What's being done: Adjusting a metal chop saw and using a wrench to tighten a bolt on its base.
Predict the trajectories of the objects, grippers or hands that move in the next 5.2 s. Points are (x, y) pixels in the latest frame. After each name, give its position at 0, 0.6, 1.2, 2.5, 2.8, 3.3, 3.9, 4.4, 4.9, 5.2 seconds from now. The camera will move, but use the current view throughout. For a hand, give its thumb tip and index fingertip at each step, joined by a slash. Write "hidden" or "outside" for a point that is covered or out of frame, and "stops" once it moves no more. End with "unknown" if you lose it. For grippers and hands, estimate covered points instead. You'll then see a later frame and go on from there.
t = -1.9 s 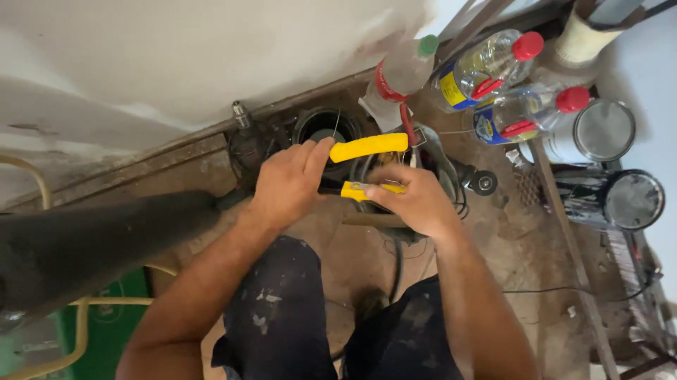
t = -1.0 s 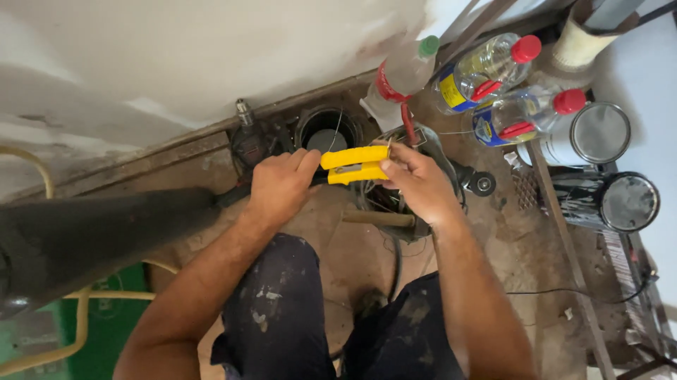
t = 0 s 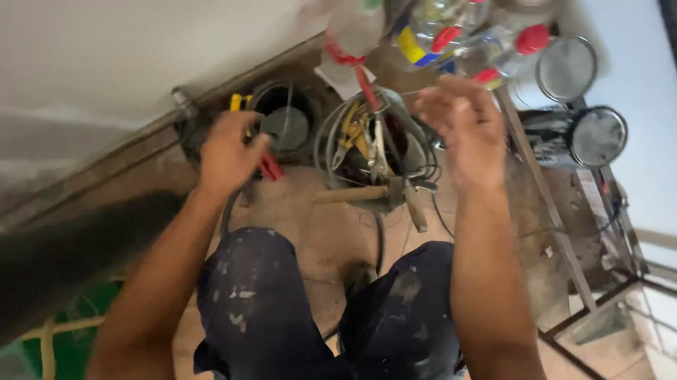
wooden-handled hammer: (365, 193) (383, 194) (372, 151) (354, 90) (350, 123) (361, 129) (370, 130) (224, 169) (217, 137) (245, 144)
masonry trowel: (407, 190) (429, 184) (457, 135) (389, 74) (382, 107) (396, 122) (444, 75) (250, 123) (244, 150) (268, 150)
black angle grinder: (439, 134) (439, 134) (439, 134) (439, 134) (436, 132) (452, 115) (433, 106) stops
left hand: (272, 139)/(261, 118) (382, 191)/(371, 179) (382, 153)/(381, 139) (364, 71)/(345, 53) (359, 104)/(343, 83) (375, 111)/(364, 96) (386, 98)/(374, 74) (255, 156)/(235, 113) (228, 146)/(216, 137) (272, 159)/(257, 158)
right hand: (460, 99)/(447, 79) (426, 166)/(436, 146) (478, 209)/(474, 169) (446, 205)/(451, 200) (542, 140)/(544, 146) (595, 153)/(615, 165) (424, 163)/(427, 149) (317, 214)/(297, 156) (424, 172)/(432, 146) (394, 169)/(399, 154)

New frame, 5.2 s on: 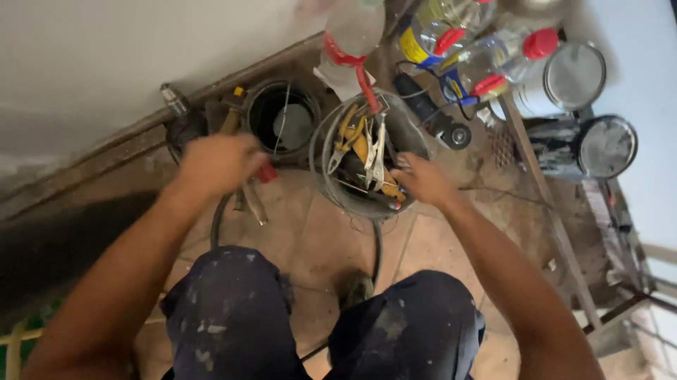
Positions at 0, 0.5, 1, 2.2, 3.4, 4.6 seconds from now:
locking pliers and try square bunch: (376, 155) (402, 146) (449, 153) (470, 155) (476, 165) (487, 153)
black and yellow screwdriver: hidden hidden hidden (430, 235) (429, 236) (449, 233)
yellow-handled pliers: (346, 137) (358, 115) (392, 160) (387, 162) (346, 58) (332, 68)
orange and black cutting disc: hidden hidden hidden hidden (333, 113) (326, 133)
green ear defenders: hidden hidden (371, 125) hidden (378, 115) (417, 168)
left hand: (264, 157)/(249, 156) (359, 154)/(343, 125) (368, 187)/(377, 165) (365, 181)/(369, 154) (331, 108)/(322, 65) (326, 130)/(322, 90)
right hand: (392, 172)/(397, 156) (395, 178)/(408, 169) (438, 196)/(450, 194) (449, 195)/(458, 177) (453, 200)/(456, 193) (456, 195)/(471, 169)

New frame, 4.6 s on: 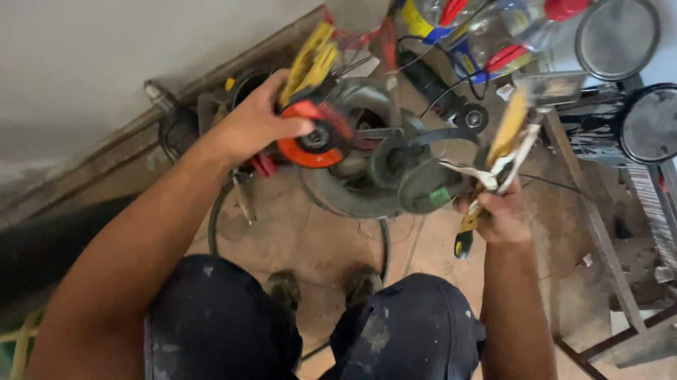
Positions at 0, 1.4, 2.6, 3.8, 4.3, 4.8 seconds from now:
locking pliers and try square bunch: (508, 148) (235, 99) (181, 119) stops
black and yellow screwdriver: (465, 234) (318, 205) (249, 238) stops
yellow-handled pliers: (307, 63) (75, 114) (199, 100) (212, 94) stops
orange and black cutting disc: (314, 135) (142, 127) (377, 76) (477, 158) (415, 150) (392, 100)
green ear defenders: (418, 172) (332, 172) (332, 172) (279, 141) (285, 65) (306, 58)
left hand: (312, 133)/(308, 86) (135, 136)/(83, 128) (207, 131)/(204, 119) (314, 141)/(339, 93) (245, 13)/outside unknown
right hand: (471, 196)/(488, 166) (240, 147)/(244, 132) (406, 74)/(414, 69) (510, 138)/(505, 143) (440, 140)/(437, 137) (408, 110)/(405, 102)

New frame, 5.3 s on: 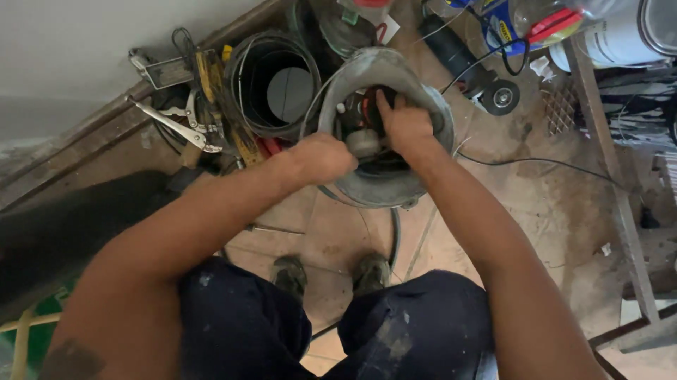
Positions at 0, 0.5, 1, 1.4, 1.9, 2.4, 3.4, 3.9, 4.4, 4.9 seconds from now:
orange and black cutting disc: (407, 106) (437, 76) (472, 80) (445, 82) (471, 113) (464, 130) (449, 118) (459, 107) (448, 112) (452, 117)
white caster wheel: (363, 142) (387, 121) (420, 92) (474, 96) (492, 128) (494, 162) (473, 152) (482, 142) (473, 149) (477, 154)
small orange grinding disc: (370, 107) hidden hidden hidden (403, 115) (484, 101) (463, 99) (475, 88) (464, 93) (466, 98)
grey bucket: (383, 129) (383, 129) (383, 129) (383, 129) (383, 129) (383, 129) (383, 129) (383, 129) (374, 119) (376, 122)
left hand: (350, 161)/(335, 167) (363, 134)/(367, 128) (408, 101)/(411, 60) (421, 87)/(406, 83) (391, 119)/(378, 113) (457, 71)/(428, 82) (354, 161)/(353, 145) (371, 111)/(380, 85) (393, 167)/(395, 132) (379, 170)/(365, 154)
right hand: (393, 132)/(376, 90) (446, 103)/(455, 74) (479, 100)/(490, 78) (476, 109)/(471, 80) (500, 137)/(491, 109) (498, 163)/(483, 124) (494, 216)/(478, 178) (491, 158)/(470, 125) (485, 165)/(465, 137) (490, 168)/(469, 136)

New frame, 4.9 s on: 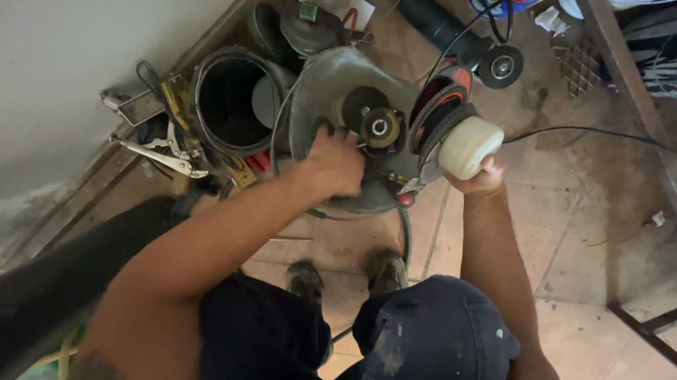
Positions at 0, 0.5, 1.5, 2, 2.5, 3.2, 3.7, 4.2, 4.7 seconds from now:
orange and black cutting disc: (439, 108) (447, 102) (444, 97) (396, 96) hidden hidden hidden hidden hidden
white caster wheel: (470, 147) (479, 140) (475, 136) (429, 130) (372, 139) stops
small orange grinding disc: (456, 82) (465, 73) (460, 68) (411, 69) hidden hidden hidden hidden hidden
left hand: (364, 179)/(350, 162) (384, 144)/(402, 127) (321, 95)/(326, 75) (325, 110)/(313, 66) unknown
right hand: (488, 159)/(461, 125) (498, 149)/(474, 122) (487, 146)/(468, 111) (434, 145)/(437, 96) unknown

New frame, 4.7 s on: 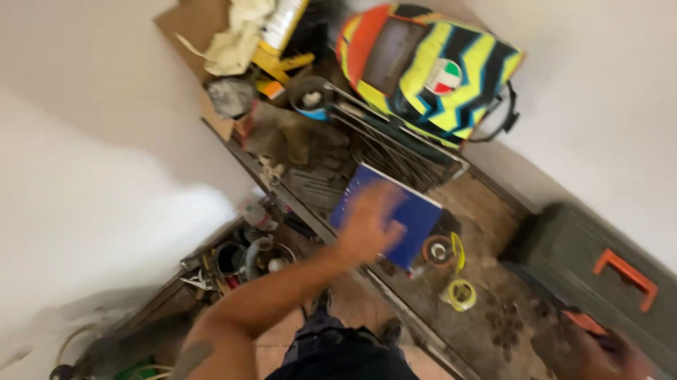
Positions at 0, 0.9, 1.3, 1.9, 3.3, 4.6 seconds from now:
blue notebook: (387, 215) (368, 211) stops
green toolbox with orange handle: (603, 280) (605, 309) (619, 321) (640, 312) (623, 298) (623, 298)
black toolbox tray: hidden hidden hidden (645, 322) (538, 365) (544, 372)
left hand: (402, 225)/(396, 191) (514, 305)/(545, 268) (524, 311)/(573, 290) (635, 234)/(636, 190) (554, 356)/(540, 347) (535, 268)/(549, 263)
right hand: (571, 321)/(582, 324) (590, 366)/(641, 355) (598, 354)/(602, 331) outside outside/(541, 369) (648, 349)/(649, 352)

